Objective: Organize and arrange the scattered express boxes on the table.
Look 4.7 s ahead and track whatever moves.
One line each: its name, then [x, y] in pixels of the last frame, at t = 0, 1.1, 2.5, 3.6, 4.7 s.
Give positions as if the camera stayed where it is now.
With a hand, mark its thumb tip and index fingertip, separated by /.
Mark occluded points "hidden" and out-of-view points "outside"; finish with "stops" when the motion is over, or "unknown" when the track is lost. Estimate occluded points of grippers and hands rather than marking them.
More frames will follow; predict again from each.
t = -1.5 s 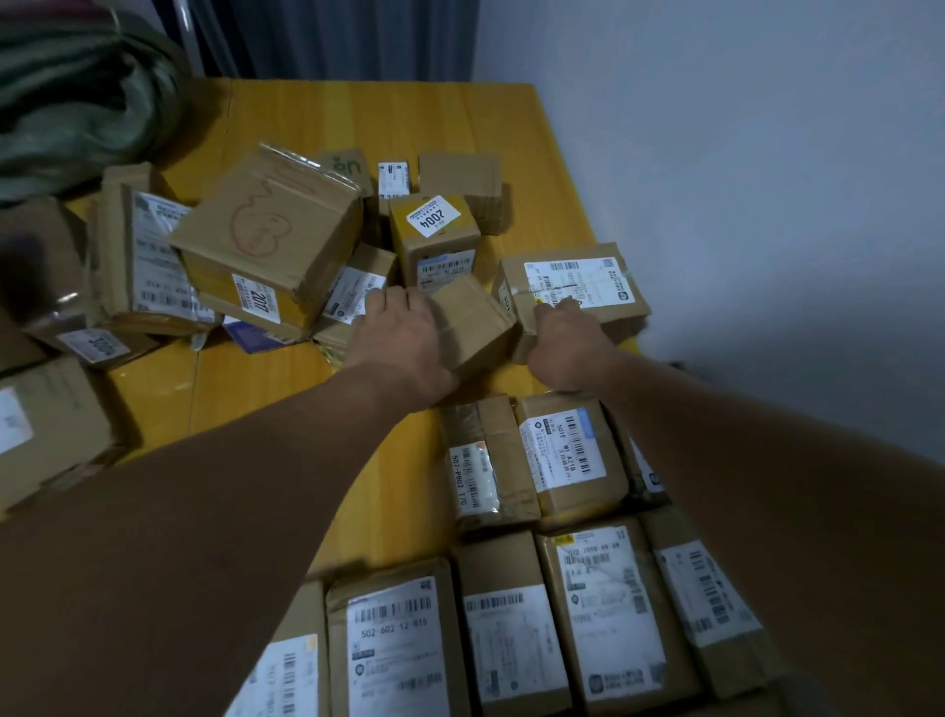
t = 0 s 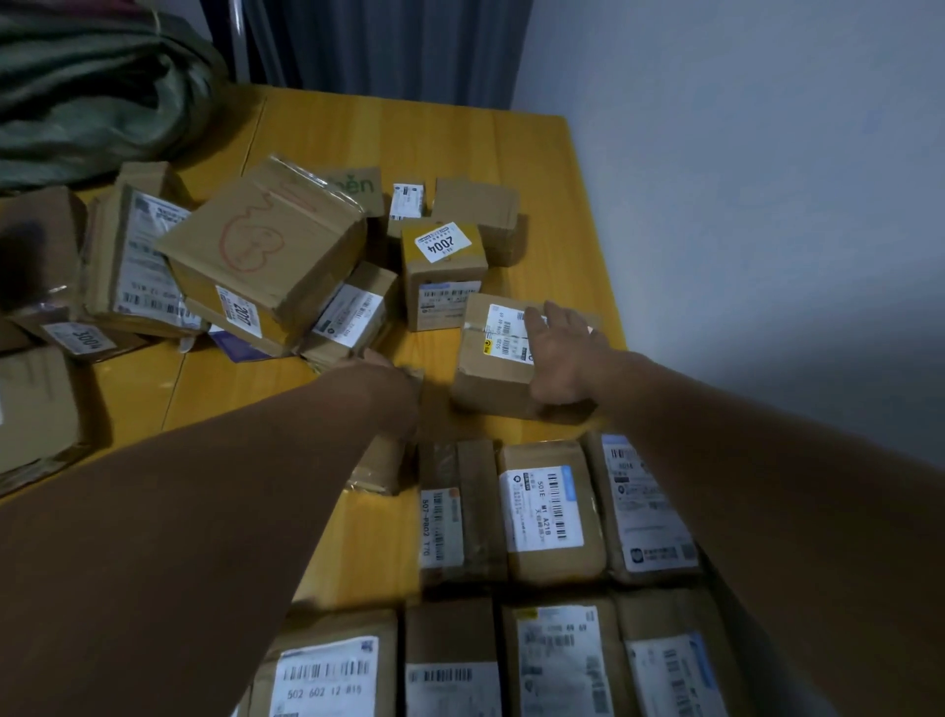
cardboard box with yellow-cornered label: [520, 355] [592, 351] [615, 345] stops
small cardboard box with blue-cornered label: [384, 444] [386, 439] [399, 356] [416, 338] [521, 339]
left hand: [416, 418]/[373, 360] [412, 416]/[383, 371] [350, 350]/[395, 337] [369, 344]/[418, 347] [484, 350]/[490, 350]
right hand: [530, 403]/[528, 306] [548, 369]/[635, 329] [439, 336]/[437, 349] [478, 317]/[457, 341] [485, 336]/[567, 321]

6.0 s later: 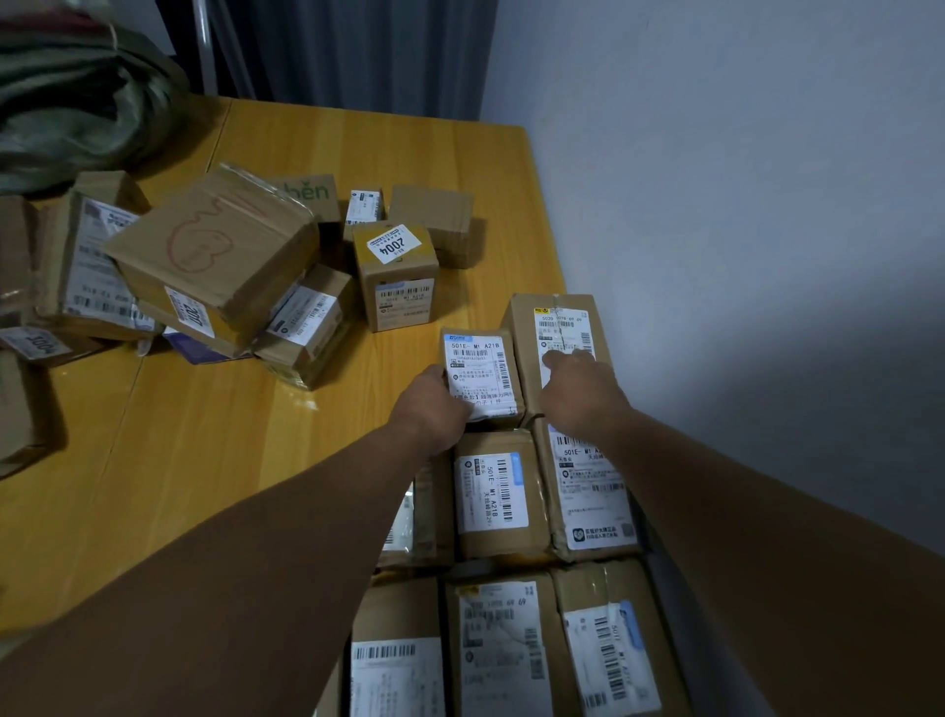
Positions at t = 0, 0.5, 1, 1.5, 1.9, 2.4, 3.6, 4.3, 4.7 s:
small box with yellow tape and 2004 sticker: [396, 275] [396, 275] [396, 275] [393, 264] [394, 301] [398, 380] [412, 376] stops
large cardboard box with red doodle and 2017 sticker: [214, 257] [214, 257] [214, 257] [214, 257] [214, 257] [214, 257] [219, 247] [214, 257] [100, 290]
left hand: [468, 402]/[454, 373] [456, 411]/[443, 389] [425, 378]/[402, 357] [383, 312]/[378, 278] [369, 305]/[361, 257] [373, 371]/[377, 354] [180, 296]/[161, 308] [145, 269]/[141, 268] outside
right hand: [559, 392]/[546, 366] [560, 392]/[547, 367] [520, 366]/[522, 340] [422, 299]/[431, 256] [423, 299]/[423, 271] [438, 358]/[433, 362] [305, 337]/[299, 335] [153, 307]/[200, 276] [31, 329]/[77, 283]

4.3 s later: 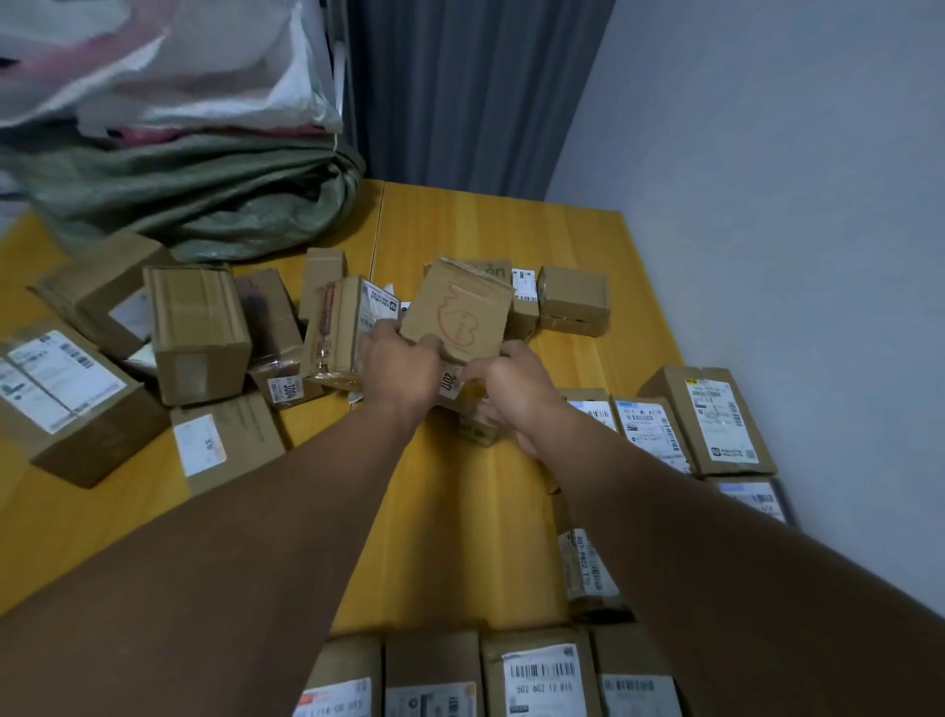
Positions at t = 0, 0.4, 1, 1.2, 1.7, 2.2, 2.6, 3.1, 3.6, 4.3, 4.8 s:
large cardboard box with red doodle and 2017 sticker: [456, 328] [446, 363] [481, 513] [483, 542] [513, 515] [579, 543] [630, 522] [576, 522] [519, 520] [520, 538] [519, 546]
left hand: [438, 341]/[414, 337] [421, 363]/[396, 386] [388, 672]/[466, 569] outside/[504, 611] outside/[566, 639] outside/[669, 708] outside [595, 615]/[521, 565] [502, 512]/[483, 531] [509, 574]/[494, 552] [467, 493]/[418, 475]
right hand: [460, 374]/[476, 348] [477, 398]/[497, 366] [724, 603]/[617, 616] [841, 662]/[610, 626] outside/[666, 550] outside/[725, 596] unknown

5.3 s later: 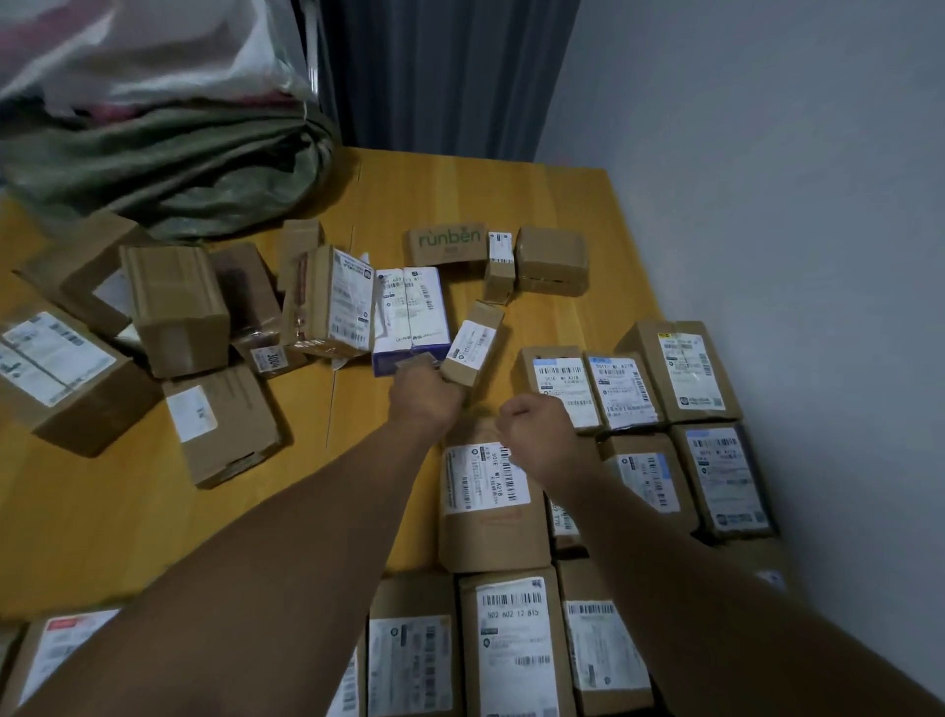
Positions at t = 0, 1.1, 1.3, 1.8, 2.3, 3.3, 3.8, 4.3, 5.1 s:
small cardboard box with green tape: [472, 346] [487, 359] [481, 356] [502, 356] [482, 342] [496, 380] [486, 374] stops
left hand: [465, 381]/[444, 371] [476, 380]/[467, 386] [479, 388]/[460, 369] [445, 384]/[462, 340] [480, 353]/[468, 343] [478, 396]/[478, 398] [460, 395]/[458, 396] [378, 354]/[363, 352] [324, 315]/[268, 302]
right hand: [505, 422]/[493, 419] [527, 416]/[520, 409] [528, 410]/[523, 400] [542, 346]/[549, 355] [527, 367]/[530, 372] [547, 403]/[548, 407] [543, 402]/[535, 403] [472, 374]/[470, 378] [384, 367]/[399, 338]

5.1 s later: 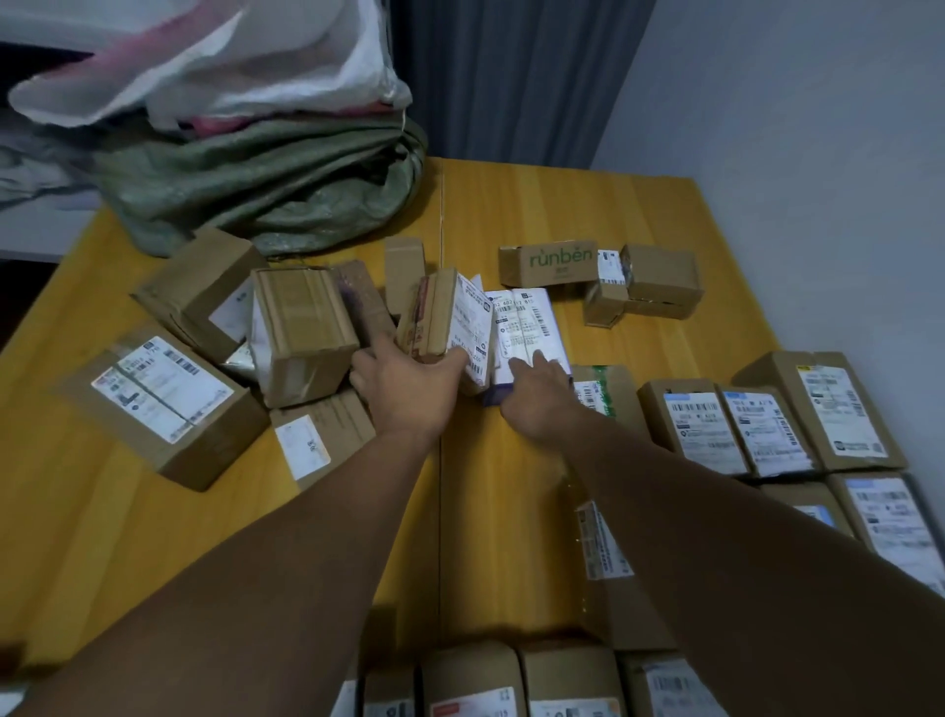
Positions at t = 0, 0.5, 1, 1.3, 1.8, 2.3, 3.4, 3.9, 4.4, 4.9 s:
white and purple box: [526, 337] [526, 367] [526, 357] [524, 363] [504, 451] [514, 510] [525, 546] [538, 536] stops
worn cardboard box with red-printed tape and large label: [447, 325] [425, 361] [441, 352] [438, 358] [407, 396] [414, 461] [401, 515] [368, 543] [435, 550] [423, 566]
left hand: [455, 346]/[386, 329] [434, 388]/[362, 357] [450, 378]/[386, 341] [444, 382]/[381, 345] [413, 426]/[341, 393] [422, 489]/[348, 463] [408, 553]/[307, 495] [382, 519]/[342, 464] [379, 541]/[378, 505] [384, 572]/[387, 580]
right hand: [504, 401]/[511, 366] [500, 464]/[496, 422] [501, 419]/[501, 374] [495, 433]/[497, 369] [496, 537]/[486, 466] [522, 621]/[497, 542] [515, 622]/[509, 508] [337, 652]/[405, 450] [377, 562]/[491, 492] [427, 581]/[470, 526]

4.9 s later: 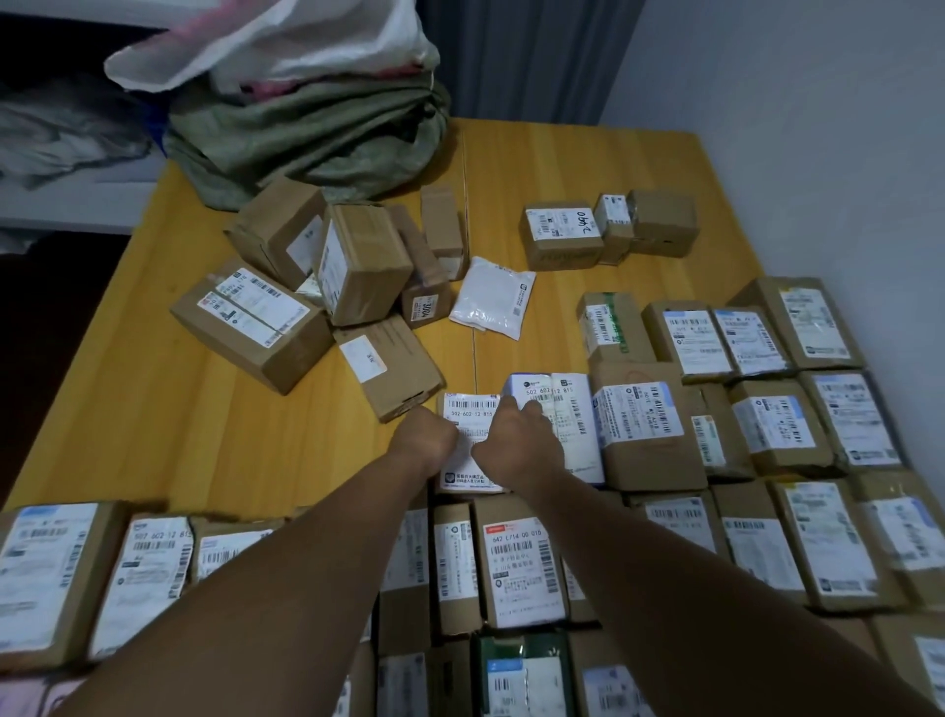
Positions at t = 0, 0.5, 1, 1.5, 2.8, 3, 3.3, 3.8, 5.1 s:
cardboard box with tape-split white label: [253, 321] [253, 321] [253, 321] [253, 321] [232, 319] [236, 346] [240, 375] [243, 374] [217, 379]
flat cardboard box with small white sticker: [388, 367] [388, 367] [388, 367] [388, 367] [388, 367] [388, 367] [388, 367] [368, 370] [333, 385]
left hand: [444, 436]/[449, 439] [443, 430]/[441, 434] [425, 422]/[414, 417] [284, 427]/[265, 426] [226, 355]/[216, 357] [220, 373]/[208, 391] [231, 388]/[188, 372] [265, 395]/[231, 362] [266, 388]/[269, 373]
right hand: [478, 441]/[508, 406] [488, 442]/[497, 411] [468, 430]/[481, 404] [344, 435]/[368, 395] [257, 352]/[290, 310] [240, 396]/[286, 364] [305, 400]/[325, 401] [343, 432]/[362, 409] [340, 351]/[326, 394]

